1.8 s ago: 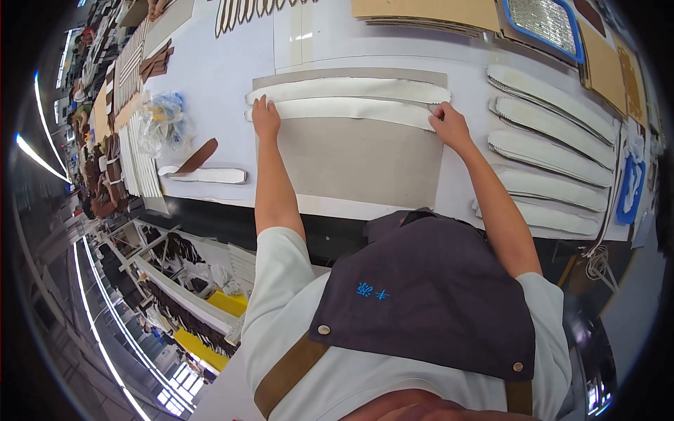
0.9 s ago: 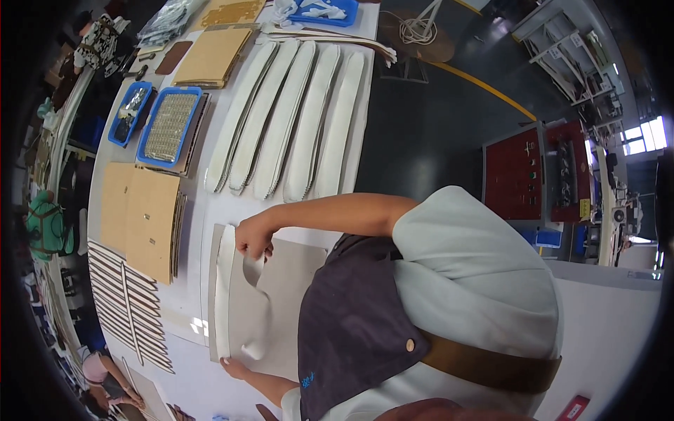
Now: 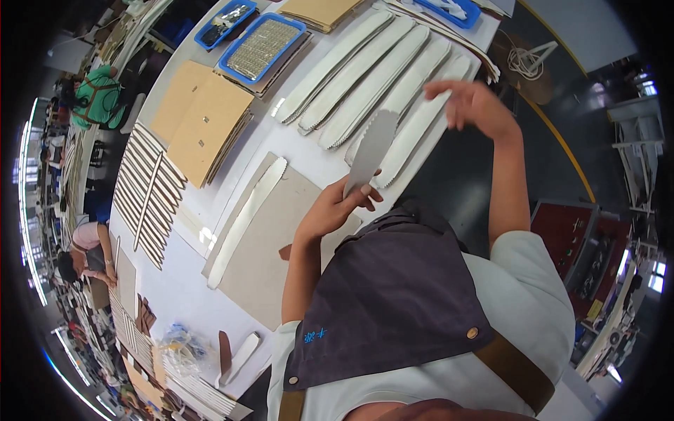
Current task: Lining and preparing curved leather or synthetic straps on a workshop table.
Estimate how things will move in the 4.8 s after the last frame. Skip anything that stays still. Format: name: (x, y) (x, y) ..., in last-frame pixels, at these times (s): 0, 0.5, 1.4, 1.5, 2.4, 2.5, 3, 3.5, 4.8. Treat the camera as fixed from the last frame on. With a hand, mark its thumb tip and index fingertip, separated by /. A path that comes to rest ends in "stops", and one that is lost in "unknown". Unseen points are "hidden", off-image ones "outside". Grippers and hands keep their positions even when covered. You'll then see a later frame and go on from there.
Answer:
white strap with brown back: (353, 195) (440, 133) (418, 116) (415, 112) (391, 93) (391, 90) (383, 95) (387, 78) (387, 78)
white strap with brown back: (243, 221) (243, 221) (243, 221) (243, 221) (243, 221) (243, 221) (243, 221) (243, 221) (272, 173)
left hand: (368, 186)/(378, 176) (377, 189)/(381, 170) (291, 188)/(290, 166) (295, 194)/(297, 171) (344, 171)/(349, 179) (346, 159)/(350, 166) (343, 159)/(345, 168) (297, 191)/(299, 192) (298, 171)/(291, 160)
right hand: (445, 114)/(431, 93) (522, 101)/(514, 101) (547, 68)/(537, 74) (529, 61)/(518, 67) (443, 44)/(446, 47) (442, 35)/(445, 38) (433, 44)/(435, 46) (311, 138)/(306, 134) (298, 129)/(292, 123)

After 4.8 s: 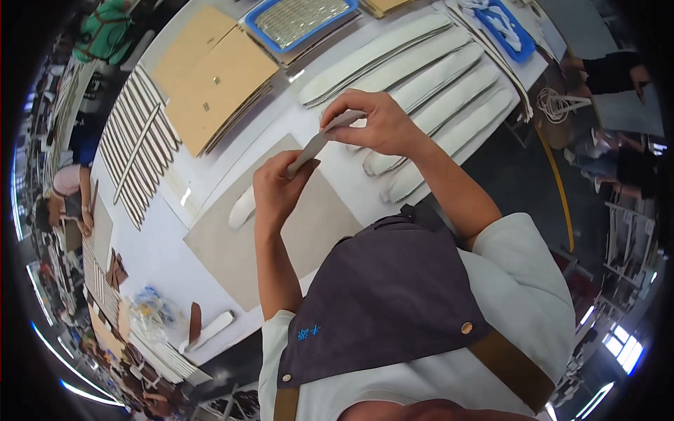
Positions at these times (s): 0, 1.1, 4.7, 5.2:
white strap with brown back: (290, 171) (518, 175) hidden hidden
white strap with brown back: hidden hidden (191, 342) (211, 339)
left hand: (317, 172)/(311, 157) (375, 137)/(378, 146) (201, 328)/(194, 326) (218, 334)/(215, 332)
right hand: (335, 133)/(330, 125) (622, 221)/(616, 223) outside (208, 323)/(211, 304)

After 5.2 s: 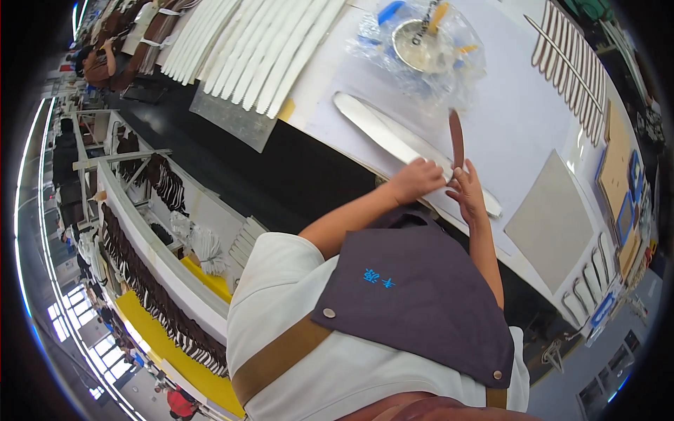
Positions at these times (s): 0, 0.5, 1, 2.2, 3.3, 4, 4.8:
white strap with brown back: (427, 174) (442, 164) (508, 273) (535, 244) (560, 223) (558, 197) (565, 197)
left hand: (433, 183)/(439, 179) (446, 171)/(456, 164) (478, 255)/(489, 243) (494, 221)/(503, 204) (518, 183)/(513, 175) (518, 149)/(510, 144) (488, 211)/(492, 199)
right hand: (457, 171)/(463, 163) (489, 179)/(496, 158) (552, 293)/(555, 285) (551, 267)/(560, 260) (576, 250)/(576, 248) (577, 227)/(576, 229) (551, 269)/(558, 261)

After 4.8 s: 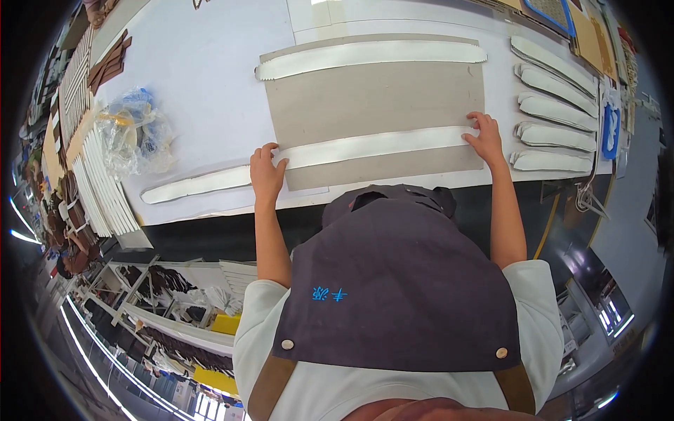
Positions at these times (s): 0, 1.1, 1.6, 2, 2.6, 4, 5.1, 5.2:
white strap with brown back: (374, 143) (374, 77) (372, 76) (372, 76) (377, 64) stops
white strap with brown back: (202, 183) (202, 183) (202, 183) (202, 183) (202, 183) (388, 154) (395, 153) (400, 152)
left hand: (283, 160)/(275, 147) (273, 87)/(263, 87) (270, 89)/(260, 86) (268, 91)/(257, 88) (232, 186)/(226, 165) (305, 183)/(300, 170) (301, 177)/(302, 172) (315, 175)/(315, 159)
right hand: (468, 137)/(470, 120) (480, 74)/(484, 75) (480, 73)/(483, 75) (480, 72)/(482, 75) (440, 115)/(442, 113) (481, 149)/(487, 127) (485, 154)/(489, 147) (486, 154)/(490, 148)

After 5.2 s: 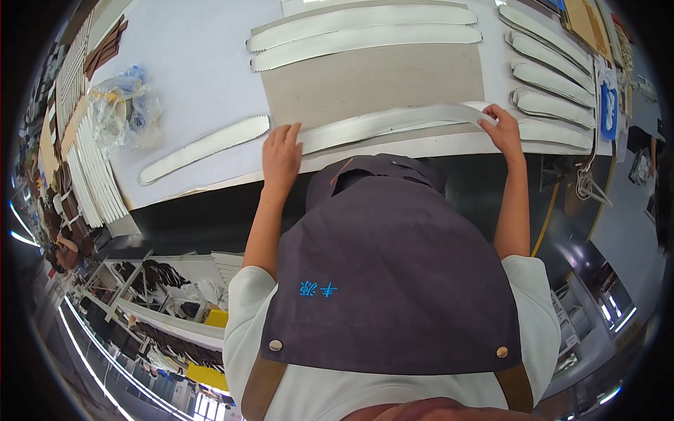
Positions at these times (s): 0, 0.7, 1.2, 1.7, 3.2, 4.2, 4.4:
white strap with brown back: (390, 118) (379, 70) (367, 64) (364, 54) (363, 47) stops
white strap with brown back: hidden (377, 123) (377, 123) (377, 123) (382, 120) (362, 121) (357, 117)
left hand: (301, 145)/(299, 128) (304, 101)/(297, 95) (277, 79)/(269, 74) (258, 74)/(252, 72) (344, 130)/(350, 113) (401, 121)/(404, 100) (427, 116)/(427, 102)
right hand: (481, 120)/(484, 114) (470, 60)/(473, 57) (463, 56)/(467, 56) (471, 51)/(476, 53) (440, 114)/(440, 104) (445, 102)/(445, 97) (444, 99)/(443, 90)

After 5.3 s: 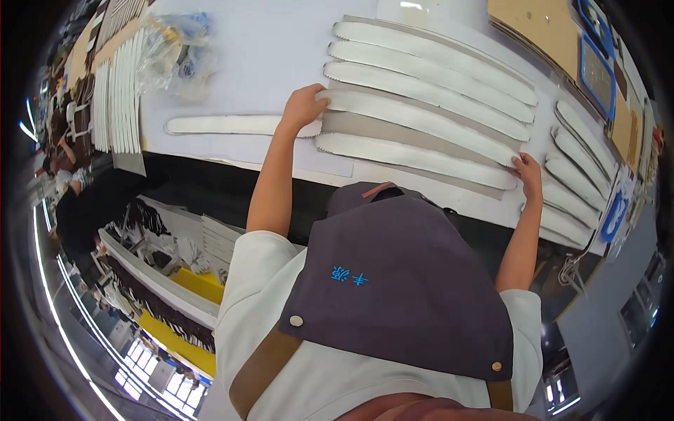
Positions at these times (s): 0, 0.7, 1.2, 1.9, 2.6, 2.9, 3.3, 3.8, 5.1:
white strap with brown back: (419, 158) (419, 158) (419, 158) (415, 155) (416, 161) (376, 172) (385, 172) (384, 170) (426, 134)
left hand: (328, 100)/(323, 93) (328, 93)/(319, 95) (326, 91)/(315, 94) (335, 138)/(333, 122) (324, 157)/(324, 144) (293, 160)/(292, 148) (309, 162)/(310, 151) (304, 163)/(303, 164) (333, 132)/(328, 131)
right hand: (513, 158)/(513, 155) (516, 147)/(518, 147) (517, 146)/(516, 147) (493, 179)/(500, 164) (496, 183)/(498, 180) (461, 191)/(462, 184) (462, 193)/(466, 182) (459, 190)/(460, 183) (511, 168)/(508, 164)

